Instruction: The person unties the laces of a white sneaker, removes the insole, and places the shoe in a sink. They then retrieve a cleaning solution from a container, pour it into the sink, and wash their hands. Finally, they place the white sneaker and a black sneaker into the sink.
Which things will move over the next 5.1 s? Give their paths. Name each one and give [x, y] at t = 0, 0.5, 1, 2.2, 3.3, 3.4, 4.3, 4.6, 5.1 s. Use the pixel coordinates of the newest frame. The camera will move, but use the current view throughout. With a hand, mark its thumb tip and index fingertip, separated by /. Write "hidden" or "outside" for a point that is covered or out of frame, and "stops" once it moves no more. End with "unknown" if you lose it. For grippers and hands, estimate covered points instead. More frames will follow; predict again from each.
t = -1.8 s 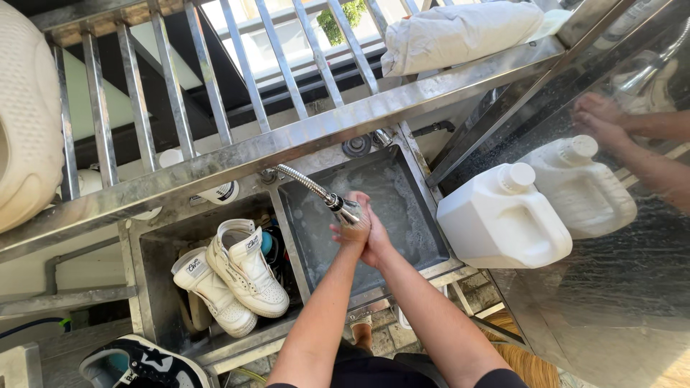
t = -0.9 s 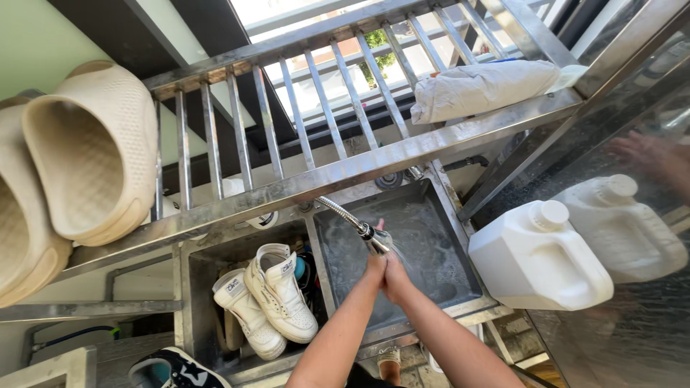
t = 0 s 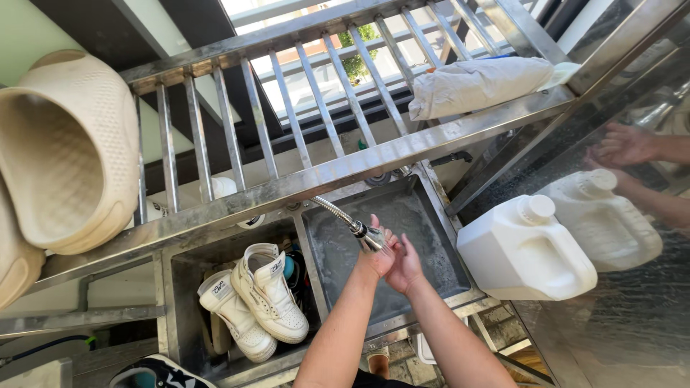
left hand: [372, 218]/[377, 237] [381, 230]/[385, 233] [400, 244]/[394, 231] [358, 219]/[368, 219] [387, 228]/[392, 216] [379, 228]/[384, 216] [370, 215]/[377, 238] [319, 201]/[317, 198] [298, 199]/[297, 196]
right hand: [405, 233]/[391, 242] [399, 222]/[377, 225] [397, 213]/[377, 213] [392, 233]/[377, 235] [406, 236]/[402, 241] [401, 237]/[394, 241] [411, 230]/[412, 235] [393, 229]/[391, 229] [385, 230]/[386, 233]

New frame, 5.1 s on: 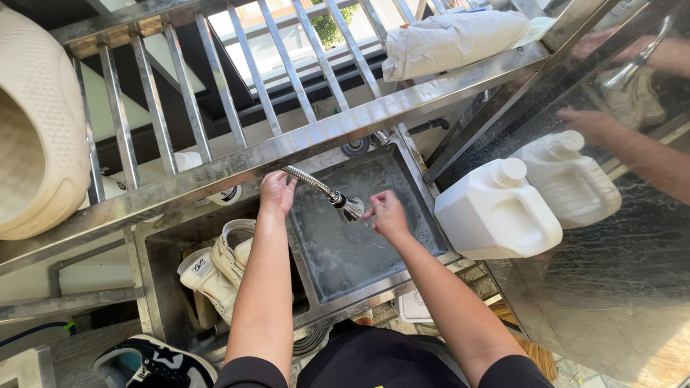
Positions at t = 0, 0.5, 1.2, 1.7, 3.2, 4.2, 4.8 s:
white high-top sneaker: [232, 250] [232, 250] [232, 250] [236, 279] [377, 220] [383, 213] [372, 207]
white high-top sneaker: [209, 283] [209, 283] [209, 283] [209, 283] [209, 283] [229, 279] [230, 273]
metal faucet lever: [278, 176] [284, 159] stops
left hand: [283, 169]/[281, 166] [319, 240]/[311, 230] [247, 345]/[246, 340] [270, 319]/[238, 314] [362, 263]/[361, 226] [268, 264]/[246, 265] [241, 288]/[245, 294]
right hand: [372, 199]/[373, 201] [383, 238]/[388, 207] [290, 264]/[279, 244] [247, 261]/[244, 257] [402, 248]/[411, 218] [393, 228]/[419, 191] [353, 261]/[355, 241]

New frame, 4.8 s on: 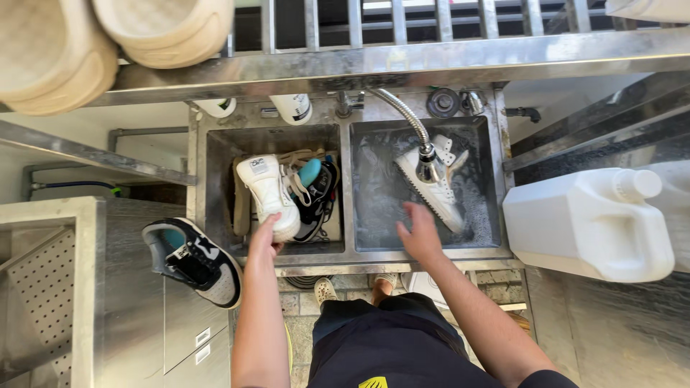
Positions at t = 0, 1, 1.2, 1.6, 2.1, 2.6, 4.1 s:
white high-top sneaker: [270, 196] [409, 212] [414, 213] [401, 197] [386, 189] [378, 183] [371, 178]
black sneaker with star logo: [193, 262] [193, 262] [193, 262] [193, 262] [193, 262] [193, 262] [259, 231]
left hand: [280, 213]/[279, 220] [393, 206]/[387, 195] [391, 208]/[385, 193] [387, 225]/[369, 196] [331, 236]/[329, 225] [257, 263]/[254, 256] [248, 265]/[241, 229]
right hand: [398, 225]/[405, 206] [429, 220]/[445, 207] [431, 235]/[445, 205] [420, 211]/[437, 188] [402, 206]/[414, 176] [397, 216]/[405, 178] [360, 220]/[366, 198]

